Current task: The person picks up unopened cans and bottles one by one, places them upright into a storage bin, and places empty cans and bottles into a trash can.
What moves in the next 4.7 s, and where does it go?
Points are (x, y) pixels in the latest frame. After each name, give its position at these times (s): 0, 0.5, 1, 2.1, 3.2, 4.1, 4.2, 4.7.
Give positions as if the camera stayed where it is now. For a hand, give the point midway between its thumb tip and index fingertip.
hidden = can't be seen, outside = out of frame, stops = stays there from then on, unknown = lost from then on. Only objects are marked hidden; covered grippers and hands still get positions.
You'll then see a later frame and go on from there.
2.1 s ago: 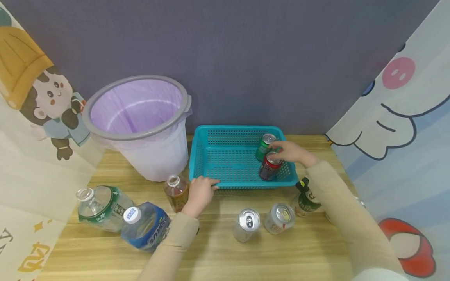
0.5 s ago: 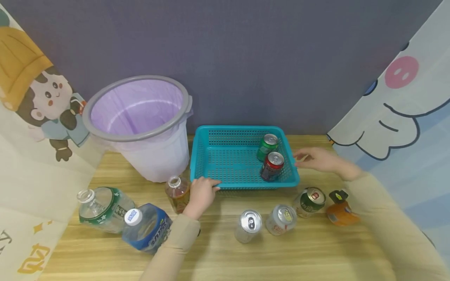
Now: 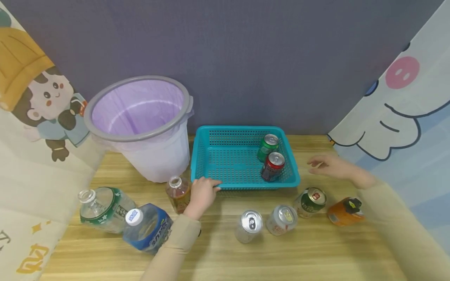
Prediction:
right hand: (312, 168) (322, 176) (324, 185) (321, 196) (340, 205) (346, 211) stops

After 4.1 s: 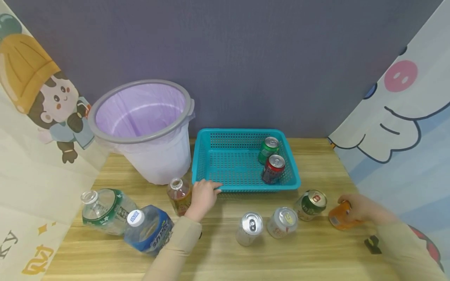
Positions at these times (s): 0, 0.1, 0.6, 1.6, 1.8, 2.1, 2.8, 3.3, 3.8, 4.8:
orange soda can: (345, 215) (344, 215) (344, 214) (346, 207) (344, 200) (340, 187) (308, 167) (282, 166) (267, 170) (259, 168)
right hand: (347, 213) (347, 214) (349, 212) (350, 204) (349, 198) (344, 188) (312, 168) (286, 167) (268, 172) (260, 167)

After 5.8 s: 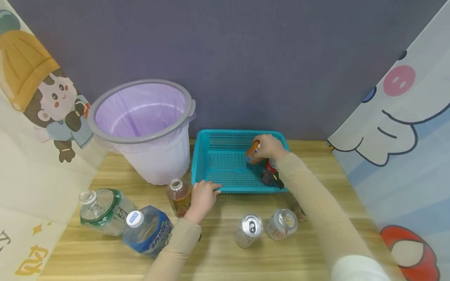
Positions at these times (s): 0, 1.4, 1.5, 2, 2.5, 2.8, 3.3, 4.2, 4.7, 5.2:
orange soda can: (254, 152) (250, 158) (250, 160) (250, 161) (249, 158) (248, 155) stops
right hand: (255, 148) (250, 155) (250, 156) (249, 155) (249, 151) (248, 151) (246, 147) (249, 139) (256, 147) (263, 157)

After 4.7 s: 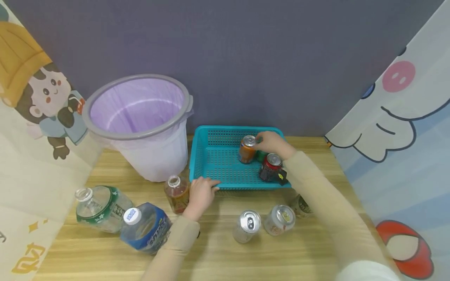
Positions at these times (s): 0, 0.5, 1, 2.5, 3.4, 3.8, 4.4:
right hand: (256, 144) (263, 154) (269, 166) (268, 201) (273, 227) (276, 229) (278, 227)

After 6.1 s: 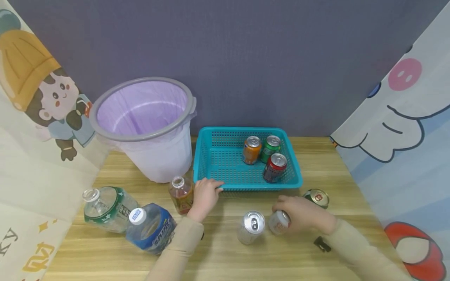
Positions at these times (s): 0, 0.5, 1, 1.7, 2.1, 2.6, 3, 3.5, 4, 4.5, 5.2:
silver can with red lettering: (279, 222) (278, 212) (275, 197) (264, 179) (258, 174) (248, 171) stops
right hand: (283, 225) (282, 215) (281, 199) (269, 181) (262, 175) (252, 172) (251, 171) (251, 171) (250, 171) (251, 169) (249, 165)

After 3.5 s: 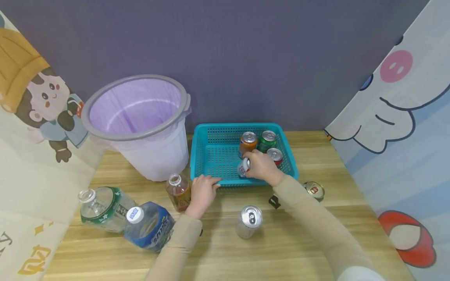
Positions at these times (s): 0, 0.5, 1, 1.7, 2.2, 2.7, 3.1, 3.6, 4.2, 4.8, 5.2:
right hand: (248, 166) (246, 167) (247, 165) (246, 161) (247, 161) (247, 162) (252, 164) (264, 174) (287, 183) (298, 187) (304, 191)

